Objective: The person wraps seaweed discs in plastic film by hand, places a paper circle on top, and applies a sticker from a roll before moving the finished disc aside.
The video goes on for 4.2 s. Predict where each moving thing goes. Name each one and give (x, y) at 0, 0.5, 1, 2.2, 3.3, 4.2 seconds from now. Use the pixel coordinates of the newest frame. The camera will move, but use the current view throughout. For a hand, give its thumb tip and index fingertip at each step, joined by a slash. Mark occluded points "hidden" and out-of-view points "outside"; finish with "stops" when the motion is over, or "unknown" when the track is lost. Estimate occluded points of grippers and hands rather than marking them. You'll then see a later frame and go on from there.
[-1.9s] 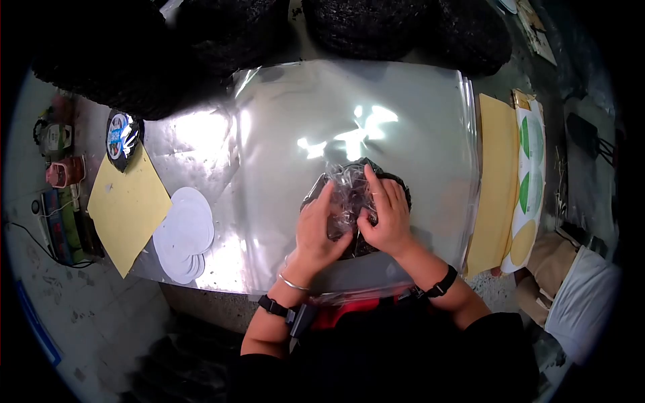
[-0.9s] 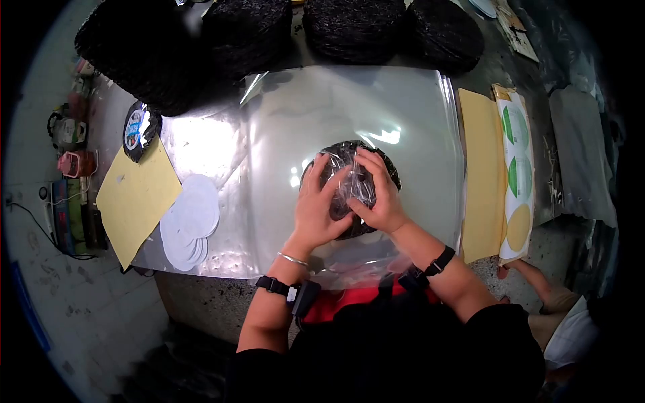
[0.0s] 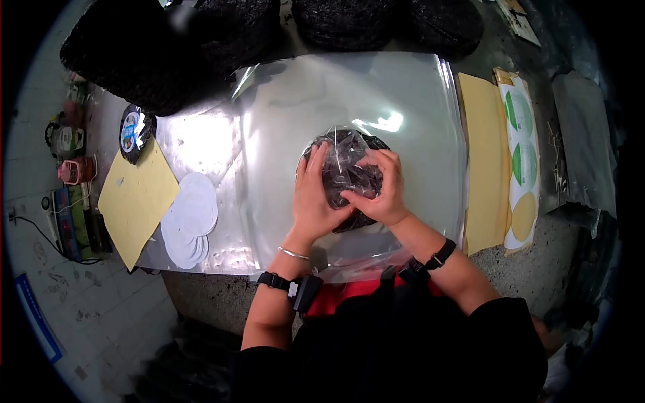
round green sticker: (524, 165) (524, 165) (524, 165) (524, 165) (579, 197) (333, 176)
left hand: (351, 199)/(325, 146) (344, 197)/(332, 168) (345, 206)/(335, 161) (350, 191)/(357, 159) (345, 188)/(354, 160) (322, 241)/(318, 211)
right hand: (342, 193)/(367, 149) (344, 192)/(361, 153) (337, 192)/(347, 162) (370, 198)/(364, 174) (581, 210)/(575, 200) (317, 186)/(314, 146)

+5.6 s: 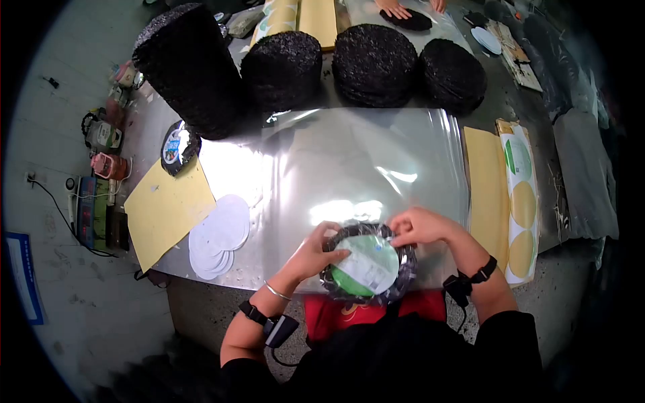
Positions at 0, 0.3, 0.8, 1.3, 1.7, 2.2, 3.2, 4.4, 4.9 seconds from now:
dark seaweed disc: hidden hidden (374, 51) (370, 46) (400, 21) (372, 183) (364, 199) hidden (363, 207)
clear plastic film sheet: (369, 264) (366, 200) stops
white paper circle: (224, 222) (224, 222) (222, 222) (248, 195) (364, 195) hidden hidden hidden hidden
left hand: (346, 254)/(340, 233) (229, 115)/(215, 96) (238, 241)/(237, 238) (259, 221)/(257, 200) (364, 225)/(376, 198) (329, 238)/(318, 220) (293, 281)/(291, 275) (299, 267)/(299, 262) (338, 190)/(323, 178)
right hand: (394, 246)/(394, 238) (395, 221)/(394, 214) (404, 226)/(399, 215) (373, 75)/(372, 68) (427, 39)/(419, 34) (366, 233)/(371, 223) (352, 210)/(345, 183) unknown

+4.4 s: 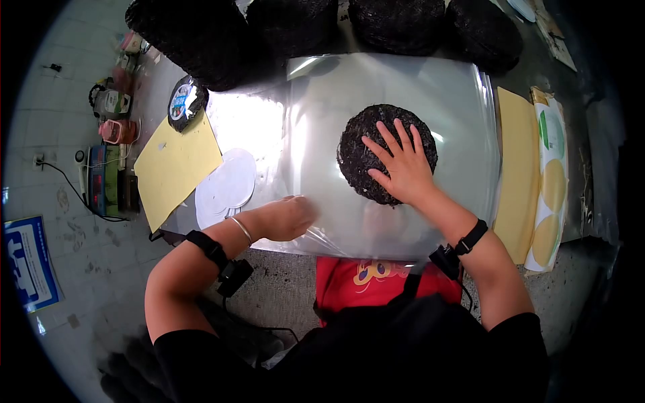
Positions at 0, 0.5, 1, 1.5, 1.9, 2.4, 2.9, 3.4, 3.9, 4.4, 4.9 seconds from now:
dark seaweed disc: hidden (384, 163) (381, 166) (384, 169) (379, 166) (373, 156) (369, 142) (375, 153) (388, 162) (391, 160) (392, 160)
clear plastic film sheet: (388, 161) (388, 161) (387, 162) (385, 157) (379, 154) (377, 158) (384, 171) (378, 178) (369, 167) (368, 174) (371, 172)
left hand: (309, 226)/(309, 221) (355, 141)/(337, 125) (377, 197)/(337, 160) (383, 191)/(366, 171) (383, 184)/(370, 150) (382, 175)/(376, 135) (376, 174)/(371, 134) (380, 191)/(381, 136) (386, 179)/(388, 144) (381, 178)/(384, 147) (379, 177)/(384, 144)

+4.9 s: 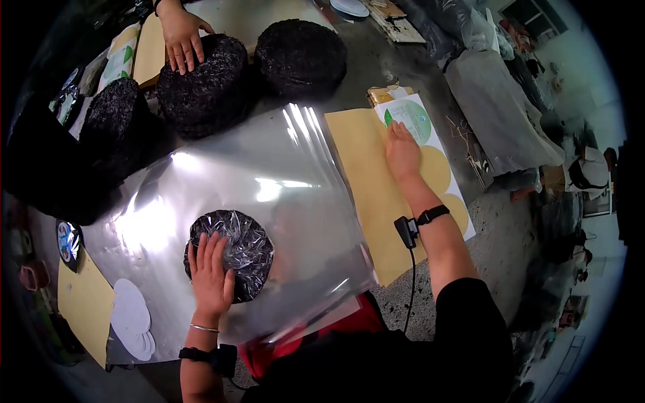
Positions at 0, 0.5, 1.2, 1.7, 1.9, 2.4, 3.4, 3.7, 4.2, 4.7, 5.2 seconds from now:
dark seaweed disc: (229, 256) (225, 258) (225, 256) (224, 258) (225, 258) (222, 258) (237, 289) hidden hidden hidden hidden
clear plastic film sheet: (233, 256) (228, 257) (230, 255) (229, 257) (229, 257) (222, 258) (237, 289) hidden hidden hidden hidden
round green sticker: (408, 122) (408, 122) (404, 121) (403, 121) (436, 118) (220, 264) (241, 286) hidden hidden hidden hidden
white paper circle: hidden hidden hidden hidden hidden (130, 307) (130, 307) (130, 307) (132, 307) (125, 315) (229, 244)
left hand: (230, 271)/(220, 239) (227, 269)/(219, 239) (229, 270)/(221, 240) (230, 269)/(221, 239) (231, 268)/(221, 238) (233, 270)/(225, 244) (226, 285)/(208, 268) (81, 281)/(66, 277) (143, 315)/(141, 313) (130, 320)/(131, 329) (239, 266)/(235, 263)
right hand: (390, 138)/(391, 127) (481, 125)/(482, 124) (405, 122)/(405, 124) (390, 126)/(402, 116) (454, 120)/(452, 127) (236, 293)/(222, 258) (288, 195)/(278, 205) (304, 229)/(298, 240) (264, 169)/(261, 180) (208, 101)/(204, 91) (220, 70)/(221, 69)

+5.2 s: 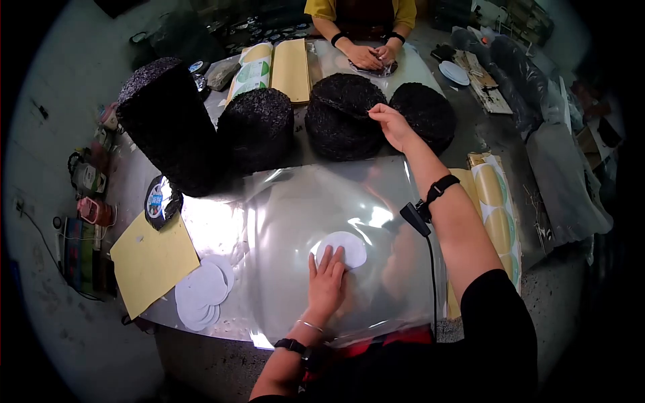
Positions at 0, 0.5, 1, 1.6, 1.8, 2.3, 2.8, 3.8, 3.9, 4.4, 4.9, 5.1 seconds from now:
dark seaweed disc: (349, 95) (348, 104) (380, 79) (340, 263) (356, 246) (351, 250) (345, 258) stops
left hand: (343, 273)/(342, 268) (345, 273)/(342, 267) (345, 275)/(342, 252) (314, 308)/(299, 285) (333, 307)/(324, 280) (283, 332)/(283, 326) (283, 333)/(282, 329) (341, 293)/(332, 279) (346, 295)/(333, 271) (338, 282)/(329, 263) (346, 274)/(330, 256) (347, 271)/(336, 256)
right hand: (368, 114)/(369, 113) (356, 138)/(353, 131) (409, 94)/(404, 85) (340, 278)/(336, 251) (335, 266)/(330, 240) (335, 263)/(327, 240) (328, 275)/(320, 251) (341, 284)/(329, 259) (356, 290)/(327, 260) (392, 277)/(399, 262) (352, 268)/(352, 260) (353, 265)/(351, 260)

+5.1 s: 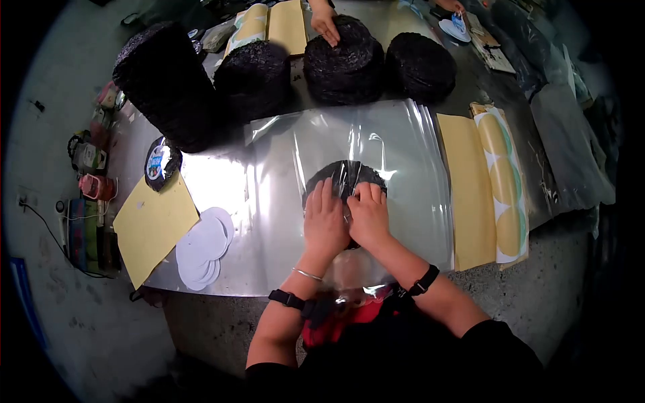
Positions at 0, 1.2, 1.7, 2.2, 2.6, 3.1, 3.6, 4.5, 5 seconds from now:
dark seaweed disc: (345, 204) (342, 197) (346, 202) (352, 206) (354, 206) (352, 205) (347, 203) (342, 202) outside
clear plastic film sheet: (345, 193) (339, 182) (351, 197) (362, 209) (365, 209) (366, 208) (349, 200) (340, 201) outside
round green sticker: hidden hidden hidden (547, 240) (547, 240) (533, 228) (359, 178) (328, 192) outside
sticker backing sheet: (504, 181) (504, 181) (504, 181) (504, 181) (475, 200) (468, 186) stops
left hand: (349, 214)/(337, 196) (344, 210)/(334, 172) (344, 215)/(345, 177) (350, 214)/(355, 190) (352, 212)/(354, 191) (350, 210)/(353, 190) (350, 215)/(348, 194) (318, 204)/(297, 185) (201, 76)/(204, 73)
right hand: (355, 207)/(353, 202) (352, 203)/(349, 191) (360, 199)/(365, 172) (487, 217)/(504, 203) (494, 250)/(498, 244) (526, 233)/(524, 234) (359, 226)/(363, 194) (326, 204)/(317, 177) (378, 191)/(372, 192)

